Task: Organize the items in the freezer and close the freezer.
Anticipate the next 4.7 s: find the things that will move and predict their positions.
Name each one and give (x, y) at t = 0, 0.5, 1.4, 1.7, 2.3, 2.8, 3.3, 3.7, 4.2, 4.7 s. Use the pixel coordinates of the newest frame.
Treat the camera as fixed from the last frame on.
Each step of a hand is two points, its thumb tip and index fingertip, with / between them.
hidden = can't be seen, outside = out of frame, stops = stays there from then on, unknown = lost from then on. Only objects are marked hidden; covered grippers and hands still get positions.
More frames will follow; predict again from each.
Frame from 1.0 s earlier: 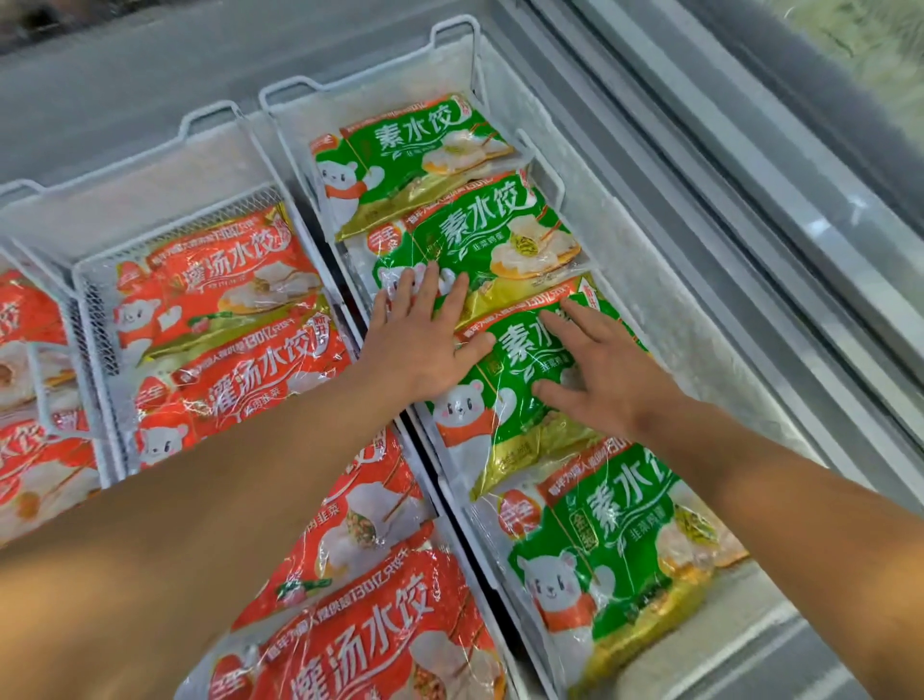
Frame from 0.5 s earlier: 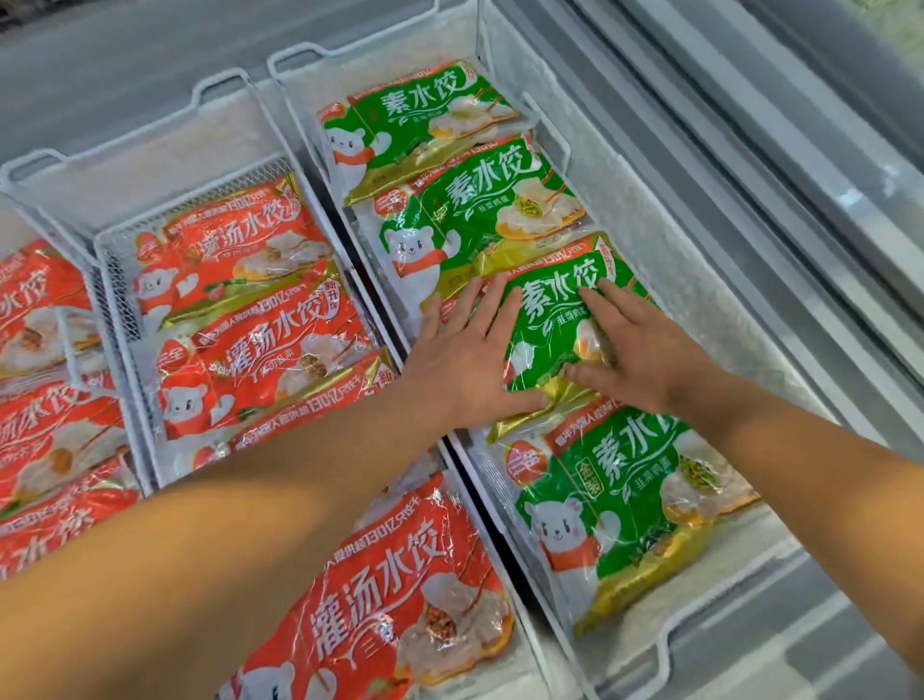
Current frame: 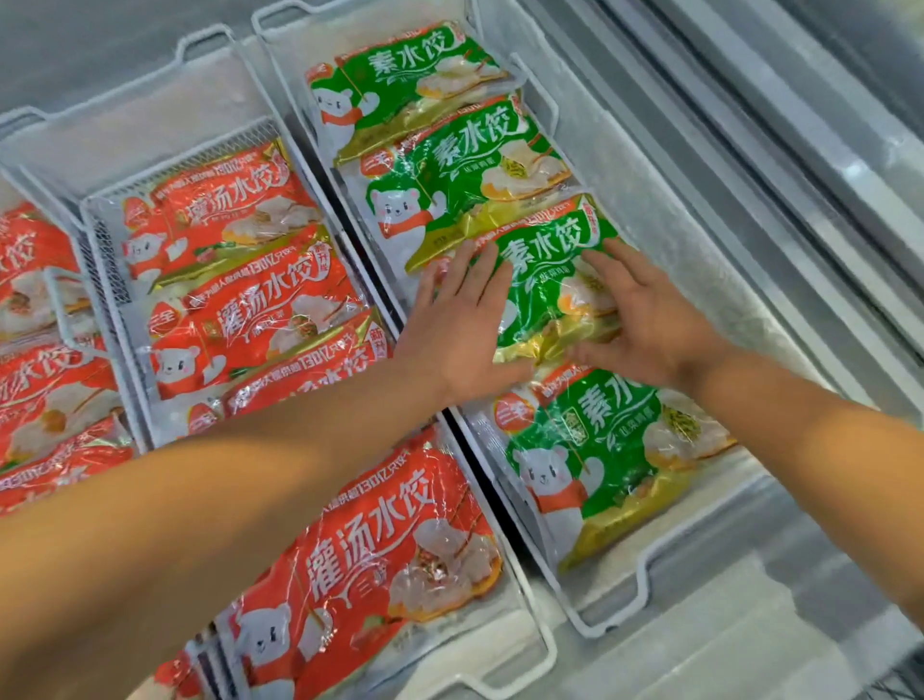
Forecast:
sliding glass freezer lid with yellow price tags: hidden hidden outside outside outside outside outside (47, 477) (185, 387) (327, 312)
left hand: (541, 374)/(517, 271) (557, 482)/(547, 368) outside outside outside outside outside/(14, 693) (446, 684)/(409, 475) (704, 528)/(654, 342) (872, 416)/(809, 251)
right hand: (567, 366)/(587, 266) (631, 486)/(642, 339) outside outside outside outside outside/(144, 581) (577, 508)/(521, 409) (812, 374)/(756, 280) outside/(920, 190)

